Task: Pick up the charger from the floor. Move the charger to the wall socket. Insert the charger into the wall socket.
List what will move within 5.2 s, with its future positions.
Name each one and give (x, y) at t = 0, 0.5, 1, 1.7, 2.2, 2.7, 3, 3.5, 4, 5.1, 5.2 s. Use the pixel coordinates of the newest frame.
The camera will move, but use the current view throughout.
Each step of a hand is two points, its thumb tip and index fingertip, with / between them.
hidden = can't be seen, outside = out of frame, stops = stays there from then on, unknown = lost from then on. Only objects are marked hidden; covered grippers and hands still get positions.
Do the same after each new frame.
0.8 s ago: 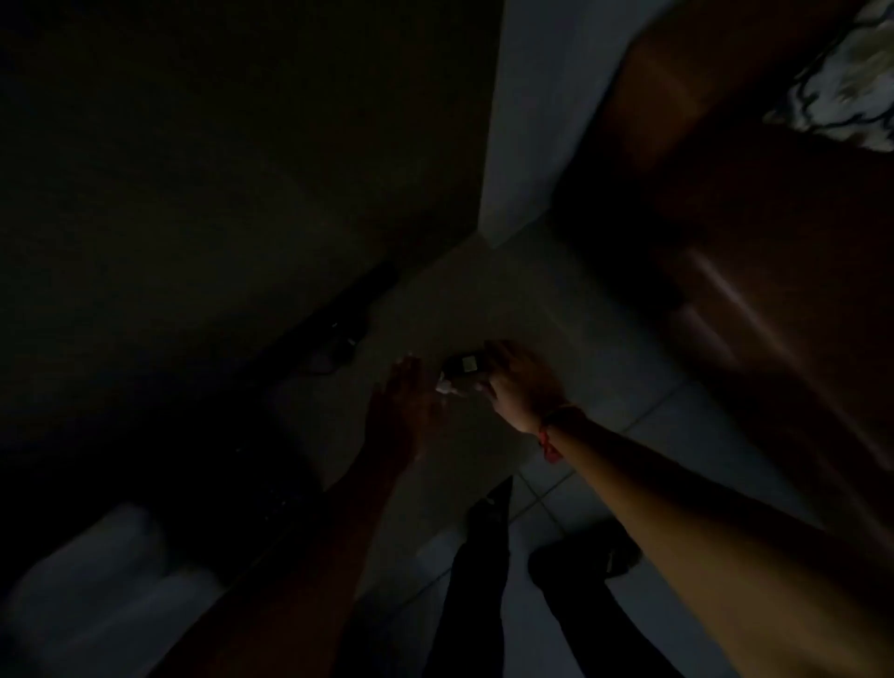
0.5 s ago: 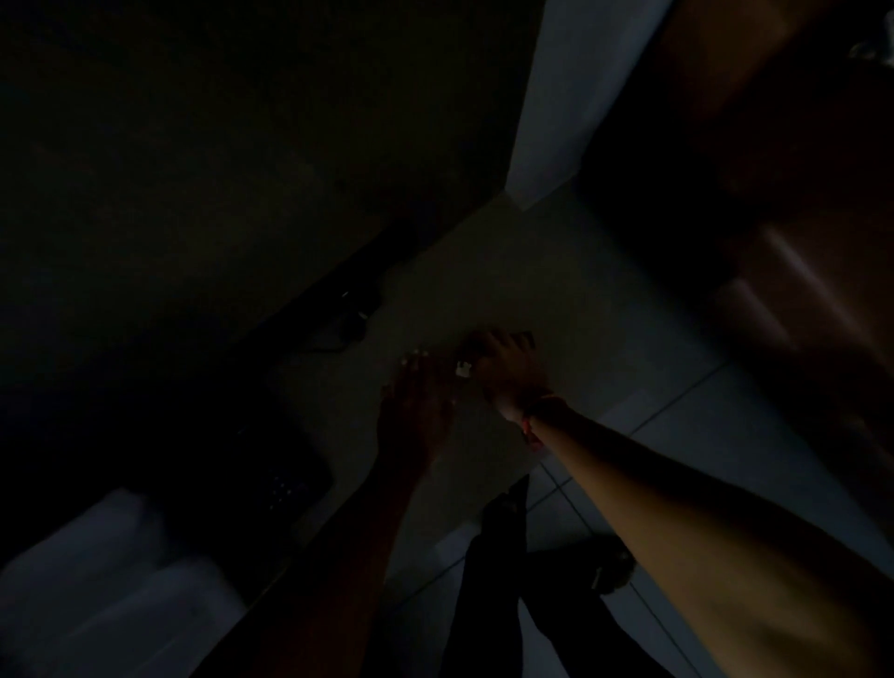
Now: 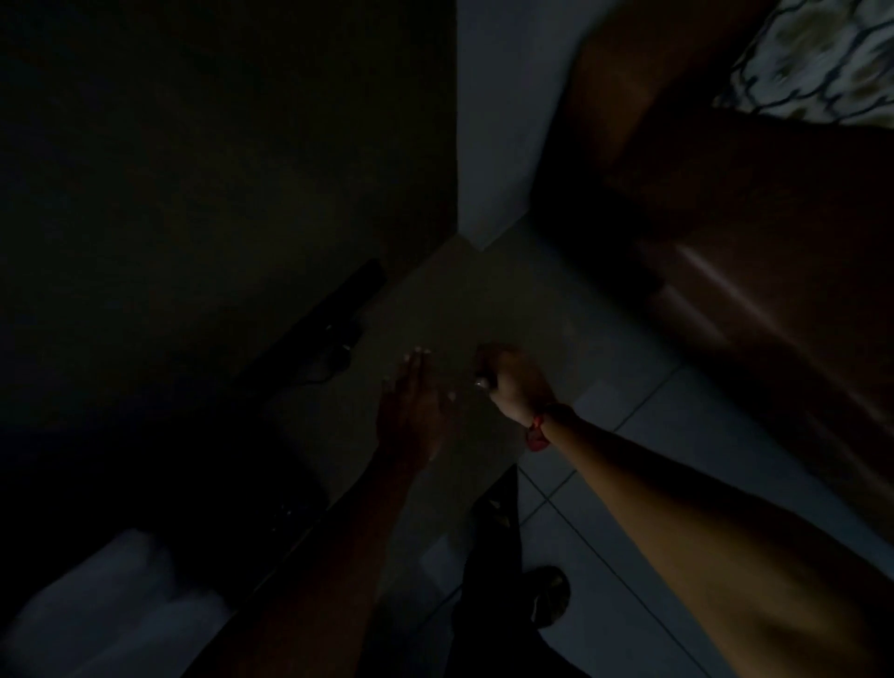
black key fob with white label and keys (the charger): (485, 377) outside hidden hidden hidden hidden hidden hidden hidden hidden hidden
left hand: (444, 391)/(421, 350) outside unknown
right hand: (481, 378)/(477, 362) outside unknown

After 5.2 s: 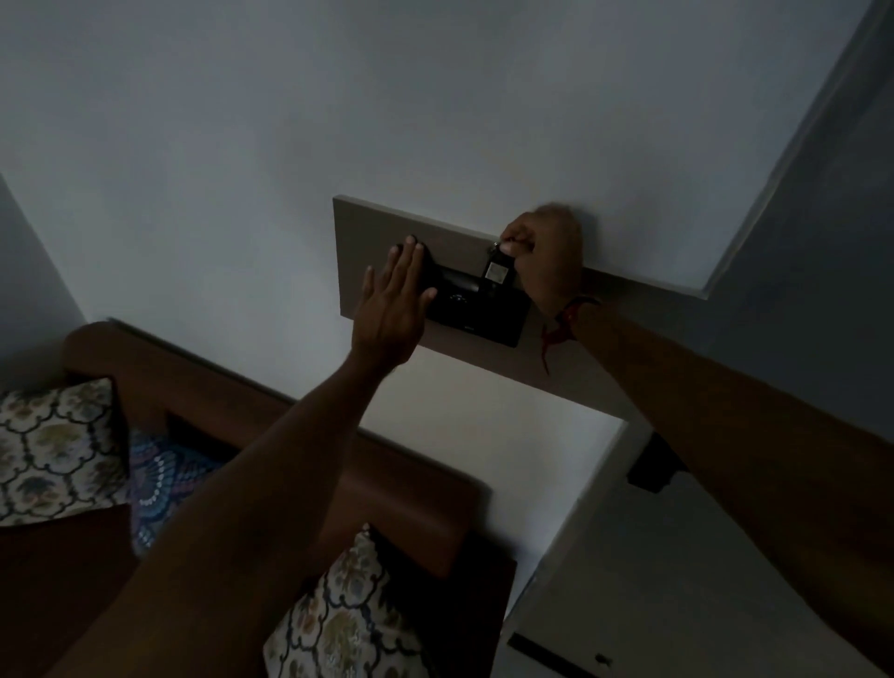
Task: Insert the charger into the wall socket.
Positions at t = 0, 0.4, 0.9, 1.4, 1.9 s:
right hand: (511, 252)/(509, 247) (511, 248)/(507, 243) (504, 267)/(509, 268) (484, 273)/(500, 269) (475, 263)/(473, 258)

